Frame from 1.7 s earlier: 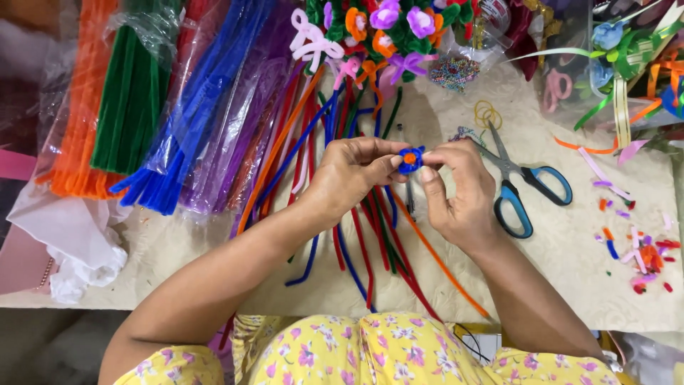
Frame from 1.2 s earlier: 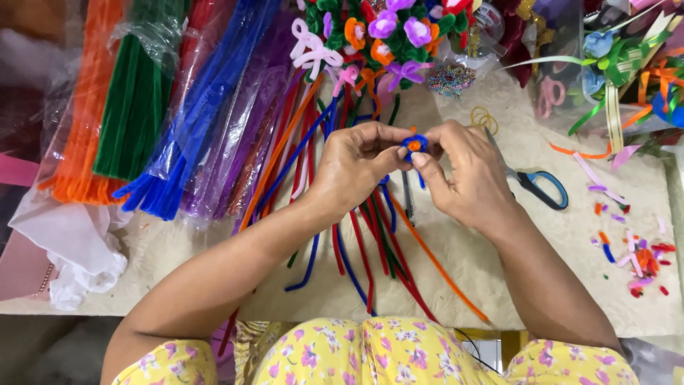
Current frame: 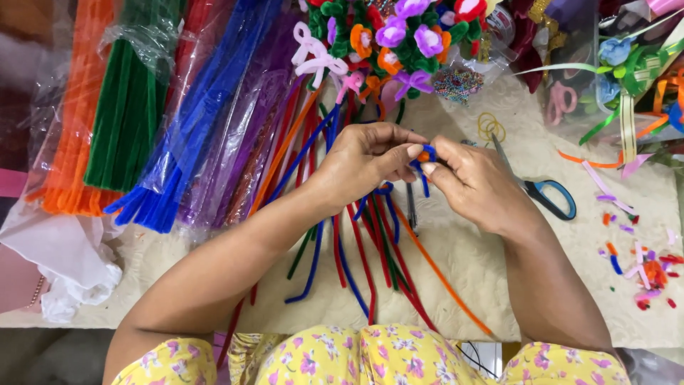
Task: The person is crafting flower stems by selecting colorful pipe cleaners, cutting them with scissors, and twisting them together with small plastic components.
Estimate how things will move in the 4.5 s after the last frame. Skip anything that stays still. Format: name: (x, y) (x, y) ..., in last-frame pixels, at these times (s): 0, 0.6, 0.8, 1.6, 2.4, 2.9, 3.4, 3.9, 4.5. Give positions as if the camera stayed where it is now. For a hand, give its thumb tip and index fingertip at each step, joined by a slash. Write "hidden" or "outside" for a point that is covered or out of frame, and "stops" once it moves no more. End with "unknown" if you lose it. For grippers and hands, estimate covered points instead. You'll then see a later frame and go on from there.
blue and orange pipe cleaner flower: (424, 156) (420, 150) (421, 148) (421, 150) (421, 155) (421, 151) (422, 153) (417, 159) (453, 140)
left hand: (417, 152)/(425, 145) (411, 141)/(420, 137) (412, 145)/(420, 135) (415, 145)/(424, 138) (417, 148)/(421, 144) (418, 149)/(420, 143) (420, 147)/(426, 143) (419, 154)/(426, 152) (373, 164)/(382, 149)
right hand: (429, 167)/(433, 173) (430, 148)/(423, 144) (425, 148)/(421, 141) (433, 157)/(431, 144) (428, 160)/(433, 162) (431, 157)/(432, 156) (438, 149)/(431, 168) (431, 153)/(425, 176) (458, 155)/(452, 158)

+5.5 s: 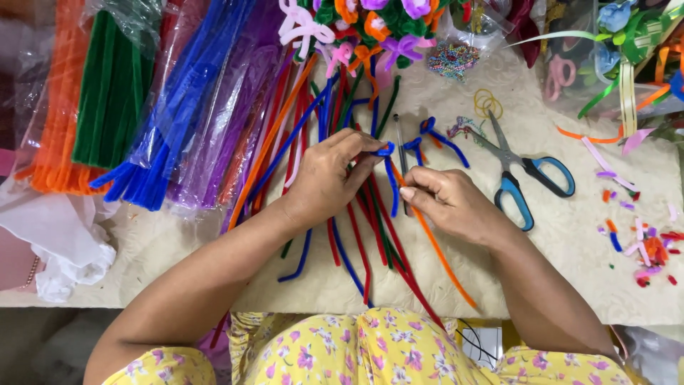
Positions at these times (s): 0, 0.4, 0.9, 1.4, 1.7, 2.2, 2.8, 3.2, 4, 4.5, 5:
blue and orange pipe cleaner flower: (385, 151) (381, 159) (376, 154) (364, 149) (360, 144) (363, 143) (362, 144) (362, 144) (353, 126) (367, 147) (377, 163)
orange pipe cleaner: (432, 240) (437, 235) (425, 241) (424, 227) (422, 226) (420, 224) (421, 222) (422, 222) (454, 162) (459, 197) (468, 219)
blue and black scissors: (510, 163) (510, 163) (510, 163) (510, 163) (510, 163) (510, 163) (510, 160) (514, 166) (557, 227) (433, 234) (415, 205)
left hand: (380, 158)/(383, 149) (385, 171)/(389, 143) (386, 167)/(389, 138) (378, 161)/(375, 153) (374, 154)/(371, 151) (371, 158)/(370, 150) (371, 158)/(371, 151) (371, 158)/(373, 151) (369, 135)/(362, 132) (383, 157)/(375, 153) (396, 172)/(390, 167)
right hand: (403, 192)/(401, 198) (404, 190)/(414, 205) (394, 190)/(396, 205) (400, 182)/(394, 201) (393, 199)/(399, 222) (516, 149)/(513, 144) (525, 203)/(550, 172) (533, 207)/(548, 178) (560, 240)/(545, 240) (434, 259)/(432, 268) (417, 246)/(416, 242)

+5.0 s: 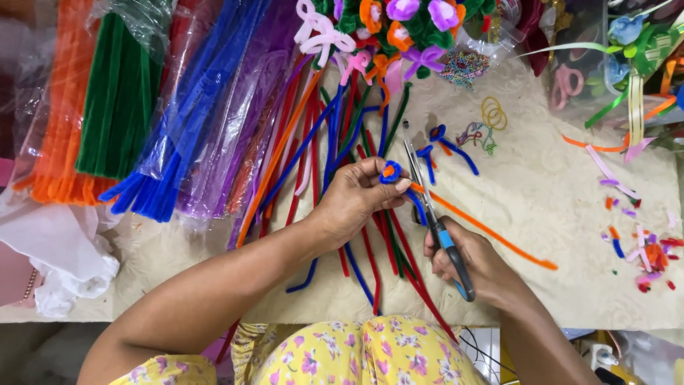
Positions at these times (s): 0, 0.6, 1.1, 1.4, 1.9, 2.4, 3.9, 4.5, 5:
blue and orange pipe cleaner flower: (390, 172) (387, 170) (385, 159) (387, 157) (400, 165) (411, 172) (411, 172) (440, 160) (421, 180)
orange pipe cleaner: (481, 229) (471, 213) (468, 208) stops
blue and black scissors: (432, 217) (430, 217) (436, 210) (543, 163) (551, 149) stops
left hand: (410, 182)/(403, 176) (407, 183)/(398, 179) (401, 173)/(390, 172) (397, 173)/(385, 167) (396, 182)/(394, 174) (403, 186)/(402, 186) (411, 177)/(406, 182) (389, 163)/(390, 137) (333, 124)/(341, 111)
right hand: (429, 256)/(426, 250) (426, 246)/(429, 255) (440, 247)/(432, 255) (526, 194)/(532, 192) (542, 175)/(584, 179) (492, 186)/(496, 167) (394, 188)/(407, 208) (426, 179)/(431, 190) (417, 185)/(416, 188)

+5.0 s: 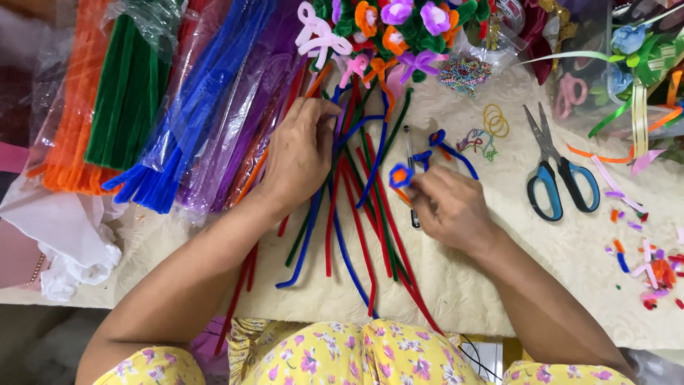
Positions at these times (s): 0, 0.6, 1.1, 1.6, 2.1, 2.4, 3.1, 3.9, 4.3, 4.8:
blue and orange pipe cleaner flower: (401, 176) (390, 158) (404, 135) stops
green pipe cleaner: hidden (384, 233) (384, 233) (406, 206) (407, 211) (404, 214) (427, 235) (523, 203) (516, 176) (414, 209)
red pipe cleaner: hidden hidden hidden (418, 211) (430, 198) (427, 190) (439, 186) hidden hidden hidden
left hand: (329, 125)/(337, 112) (374, 203)/(375, 185) (361, 195)/(358, 182) (354, 189)/(349, 171) (376, 176)/(389, 164) (374, 175)/(381, 170) (375, 176)/(371, 165) (397, 173)/(390, 175) (364, 170)/(358, 165) (372, 159)/(374, 155)
right hand: (411, 187)/(411, 191) (407, 184)/(413, 167) (382, 223)/(392, 217) (417, 223)/(421, 224) (438, 211)/(437, 211) (432, 203)/(431, 199) (447, 194)/(442, 194) (485, 200)/(456, 192) (542, 164)/(519, 171) (426, 191)/(416, 211)

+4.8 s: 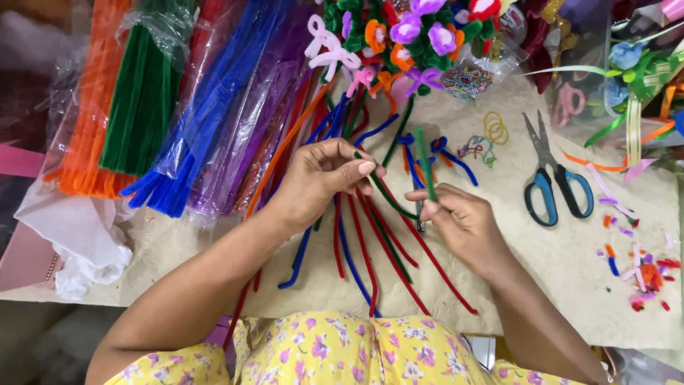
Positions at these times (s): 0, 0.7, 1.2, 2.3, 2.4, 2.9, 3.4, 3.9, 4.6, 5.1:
blue and black scissors: (546, 160) (546, 160) (546, 160) (545, 160) (545, 159) (561, 184) (480, 221) (492, 192) (506, 184) (505, 179)
green pipe cleaner: (415, 214) (390, 193) (393, 194) (437, 140) (434, 140) (423, 129) (441, 134) (459, 160) (477, 175) (481, 176)
left hand: (375, 166)/(377, 161) (370, 171)/(377, 161) (372, 173)/(380, 167) (399, 112)/(410, 105) (398, 115)/(407, 109) (393, 114)/(401, 107) (410, 135)/(420, 124) (427, 163)/(439, 156) (440, 191)/(453, 189) (447, 202)/(458, 205)
right hand: (427, 197)/(416, 215) (404, 205)/(394, 204) (410, 209)/(398, 203) (552, 204)/(574, 186) (557, 202)/(574, 185) (567, 221)/(577, 212) (524, 250)/(450, 263) (537, 222)/(451, 228) (549, 216)/(461, 215) (549, 210)/(479, 217)

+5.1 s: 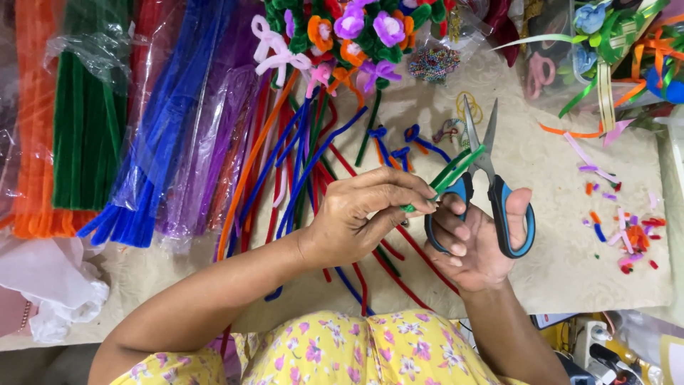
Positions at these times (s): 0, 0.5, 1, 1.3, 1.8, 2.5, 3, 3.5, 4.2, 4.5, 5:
blue and black scissors: (481, 167) (486, 170) (548, 170) (504, 200) (441, 234) (433, 212) (436, 207) (436, 209) (432, 215) stops
green pipe cleaner: (449, 174) (452, 176) (401, 176) (407, 168) (429, 162) (442, 181) (442, 175) (438, 178) (436, 184) (438, 187) (441, 192)
left hand: (419, 203)/(430, 205) (416, 203)/(428, 203) (378, 141)/(385, 139) (372, 141)/(377, 137) (378, 143)/(380, 137) (396, 165)/(398, 161) (399, 168)/(400, 162) (423, 191)/(417, 159) (416, 191)/(419, 176) (417, 190)/(418, 178) (420, 194)/(422, 184)
right hand: (528, 193)/(459, 209) (527, 199)/(466, 218) (577, 208)/(495, 206) (522, 249)/(457, 232) (446, 271)/(422, 261) (434, 239)/(408, 233) (436, 233)/(418, 238) (427, 235)/(419, 239) (425, 246)/(418, 247) stops

